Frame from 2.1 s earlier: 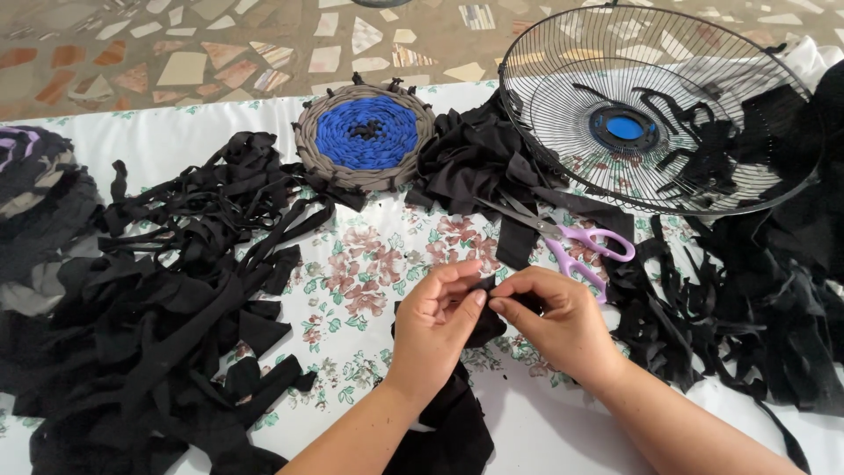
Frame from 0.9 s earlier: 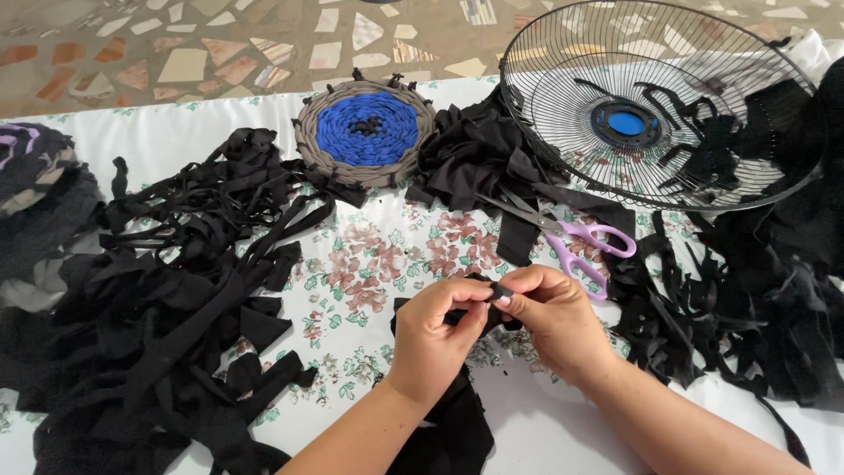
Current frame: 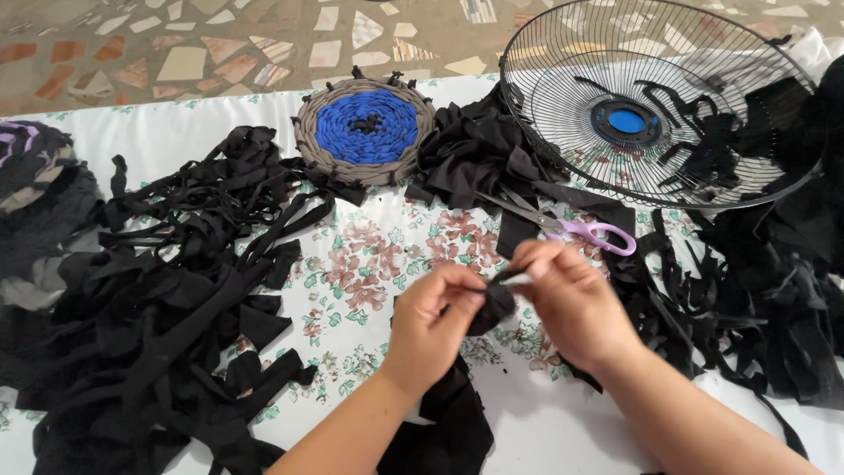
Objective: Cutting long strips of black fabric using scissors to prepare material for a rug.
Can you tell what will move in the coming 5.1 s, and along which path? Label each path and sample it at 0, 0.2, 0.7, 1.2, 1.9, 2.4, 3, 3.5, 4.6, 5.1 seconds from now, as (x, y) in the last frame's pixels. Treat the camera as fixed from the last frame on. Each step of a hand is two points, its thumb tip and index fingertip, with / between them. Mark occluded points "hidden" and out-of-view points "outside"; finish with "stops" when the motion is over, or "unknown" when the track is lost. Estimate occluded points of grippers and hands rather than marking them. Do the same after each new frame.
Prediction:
long black fabric strip: (455, 376) (442, 344) (440, 352) (443, 365) (442, 358) (411, 330) (465, 284) (484, 275) (469, 296) (475, 261)
left hand: (481, 299)/(482, 293) (429, 260)/(433, 261) (446, 279)/(446, 272) (466, 302)/(467, 292) (454, 283)/(454, 277) (390, 225)/(378, 223) (471, 296)/(460, 290) (454, 285)/(428, 314) (481, 315)/(488, 331) (454, 291)/(466, 297)
right hand: (539, 264)/(536, 268) (626, 211)/(619, 222) (612, 212)/(604, 231) (526, 273)/(521, 283) (524, 311)/(506, 290) (586, 276)/(594, 296) (605, 215)/(581, 217) (626, 192)/(612, 211) (571, 211)/(563, 224) (588, 198)/(549, 200)

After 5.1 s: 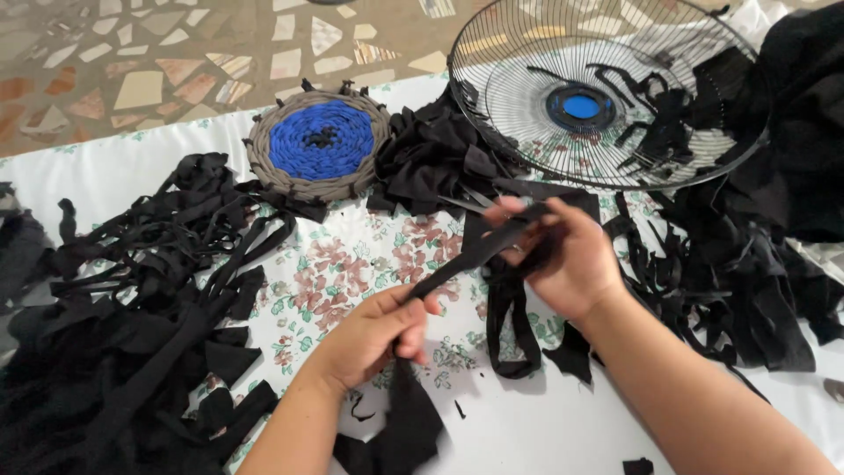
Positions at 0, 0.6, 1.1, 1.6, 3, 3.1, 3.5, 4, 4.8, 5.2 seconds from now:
long black fabric strip: (442, 274) (439, 260) (469, 269) (456, 260) (421, 274) (425, 280) (472, 301) (456, 315) (216, 305) hidden
left hand: (421, 308)/(435, 314) (312, 241)/(326, 267) (434, 317)/(446, 316) (327, 243)/(337, 271) (272, 244)/(220, 251) (307, 245)/(231, 237) (473, 337)/(460, 279) (440, 297)/(443, 283) (54, 159)/outside (212, 209)/(174, 177)
right hand: (551, 196)/(512, 203) (536, 214)/(535, 220) (543, 219)/(535, 234) (561, 191)/(554, 219) (532, 238)/(510, 230) (519, 267)/(495, 249) (517, 248)/(510, 237) (481, 343)/(445, 262) (225, 395)/(209, 384) (449, 236)/(430, 211)

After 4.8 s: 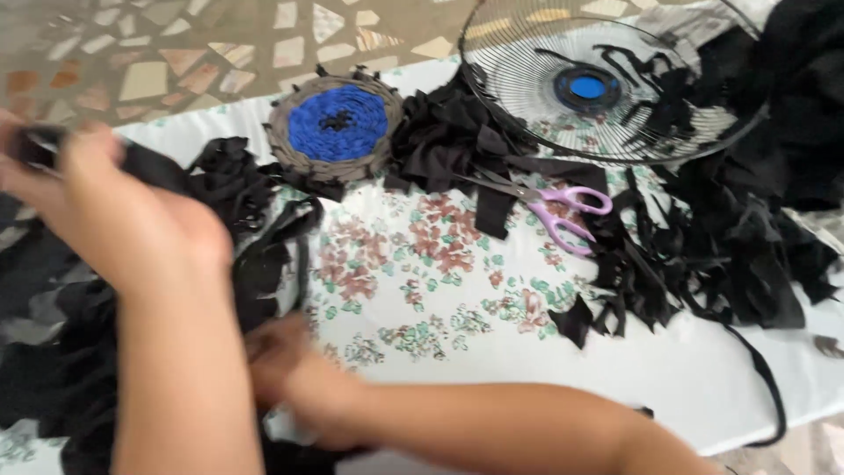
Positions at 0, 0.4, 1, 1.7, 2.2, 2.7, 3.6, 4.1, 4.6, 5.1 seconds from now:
wide black fabric strip: hidden hidden (439, 186) (450, 311) (427, 312) (422, 332) (428, 314) (466, 285) (466, 313) (433, 291)
scissors with lilac handles: (534, 197) (534, 197) (534, 164) (560, 192) stops
tangled bunch of black fabric: (455, 156) (455, 156) (457, 149) (478, 176) (478, 165) stops
left hand: (110, 139)/(23, 121) (239, 192)/(205, 161) (421, 215)/(420, 207) (421, 264)/(434, 290) (405, 249)/(424, 240) (421, 282)/(427, 222) (442, 255)/(440, 243) (435, 256)/(442, 226) (489, 286)/(488, 253) (432, 230)/(429, 222)
right hand: (260, 361)/(244, 353) (461, 213)/(443, 190) (537, 184)/(545, 167) (473, 278)/(451, 264) (467, 360)/(438, 362) (472, 332)/(461, 351) (477, 272)/(456, 251) (539, 226)/(530, 228) (510, 249)/(501, 253) (495, 389)/(455, 400)

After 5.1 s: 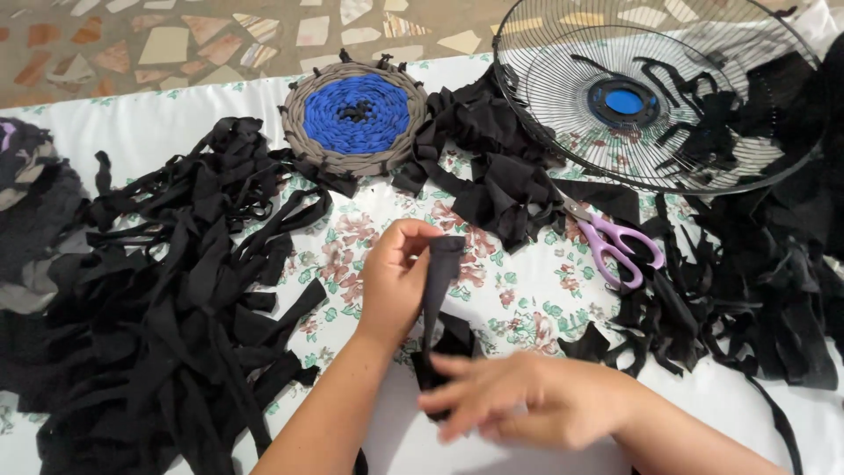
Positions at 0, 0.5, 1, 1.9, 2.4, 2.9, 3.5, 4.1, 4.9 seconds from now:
wide black fabric strip: (435, 310) (456, 343) (456, 346) (454, 362) (442, 348) (440, 345) (434, 340) (437, 351) (439, 347)
scissors with lilac handles: (585, 219) (585, 219) (585, 219) (585, 219) (583, 219) (535, 215) (493, 236) (456, 254) (546, 204)
tangled bunch of black fabric: (508, 197) (508, 197) (508, 197) (508, 197) (508, 197) (490, 207) (467, 213) (456, 218) (456, 218)
left hand: (440, 245)/(438, 236) (477, 273)/(472, 268) (474, 280)/(482, 269) (465, 312)/(453, 329) (446, 248)/(451, 245) (416, 233)/(424, 237) (405, 225)/(412, 222) (450, 263)/(454, 272) (478, 286)/(478, 278)
right hand: (492, 432)/(448, 444) (492, 289)/(497, 266) (503, 277)/(512, 270) (518, 252)/(517, 260) (596, 226)/(601, 221) (568, 259)/(567, 236) (529, 262)/(507, 264) (480, 318)/(478, 279) (503, 276)/(511, 257)

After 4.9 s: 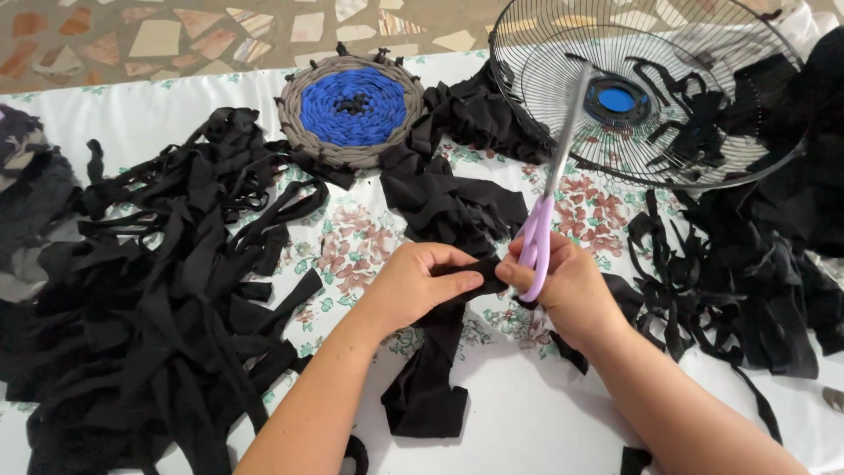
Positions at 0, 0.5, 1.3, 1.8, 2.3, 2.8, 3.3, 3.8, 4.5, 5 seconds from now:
wide black fabric strip: (439, 340) (409, 323) (413, 322) (408, 323) (406, 324) (407, 330) (408, 333) (413, 336) (379, 307) (360, 284)
scissors with lilac handles: (547, 201) (457, 265) (459, 266) (463, 269) (492, 267) (502, 268) (513, 277) (510, 286) (512, 228) (519, 217)
left hand: (479, 280)/(479, 273) (375, 190)/(380, 185) (382, 195)/(393, 192) (384, 194)/(395, 194) (403, 204)/(409, 213) (405, 216)/(408, 218) (422, 247)/(424, 239) (434, 266)/(439, 261) (344, 180)/(319, 153) (456, 372)/(454, 349)
right hand: (504, 271)/(511, 253) (469, 335)/(468, 320) (467, 315)/(473, 323) (473, 317)/(484, 327) (508, 308)/(515, 313) (522, 310)/(539, 314) (531, 316)/(539, 316) (529, 327)/(530, 317) (501, 283)/(504, 275) (500, 278)/(489, 268)

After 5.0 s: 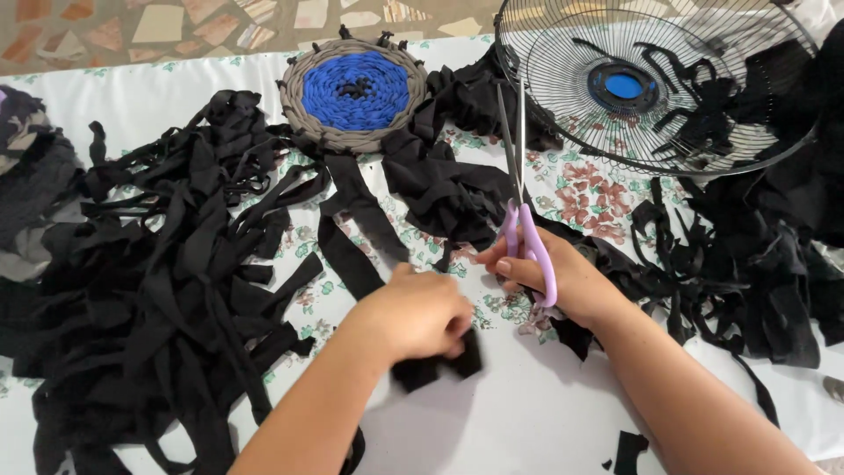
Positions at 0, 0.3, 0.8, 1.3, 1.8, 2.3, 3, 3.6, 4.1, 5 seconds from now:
wide black fabric strip: (359, 270) (429, 293) (446, 299) (442, 301) (453, 318) (455, 312) (399, 273) (345, 293) stops
scissors with lilac handles: (518, 205) (518, 210) (518, 212) (492, 232) (558, 205) (539, 211) (596, 173) (548, 203) (557, 193) (559, 199)
left hand: (453, 359)/(452, 337) (458, 247)/(453, 247) (428, 252)/(437, 250) (436, 249)/(430, 236) (479, 289)/(475, 250) (470, 280)/(467, 254) (380, 220)/(377, 219) (476, 277)/(454, 238) (474, 286)/(450, 257) (478, 279)/(453, 255)
right hand: (499, 266)/(489, 256) (492, 285)/(478, 257) (496, 293)/(497, 273) (486, 312)/(482, 288) (507, 284)/(510, 252) (499, 287)/(499, 263) (534, 248)/(542, 218) (503, 278)/(501, 252) (511, 268)/(514, 248) (507, 268)/(511, 255)

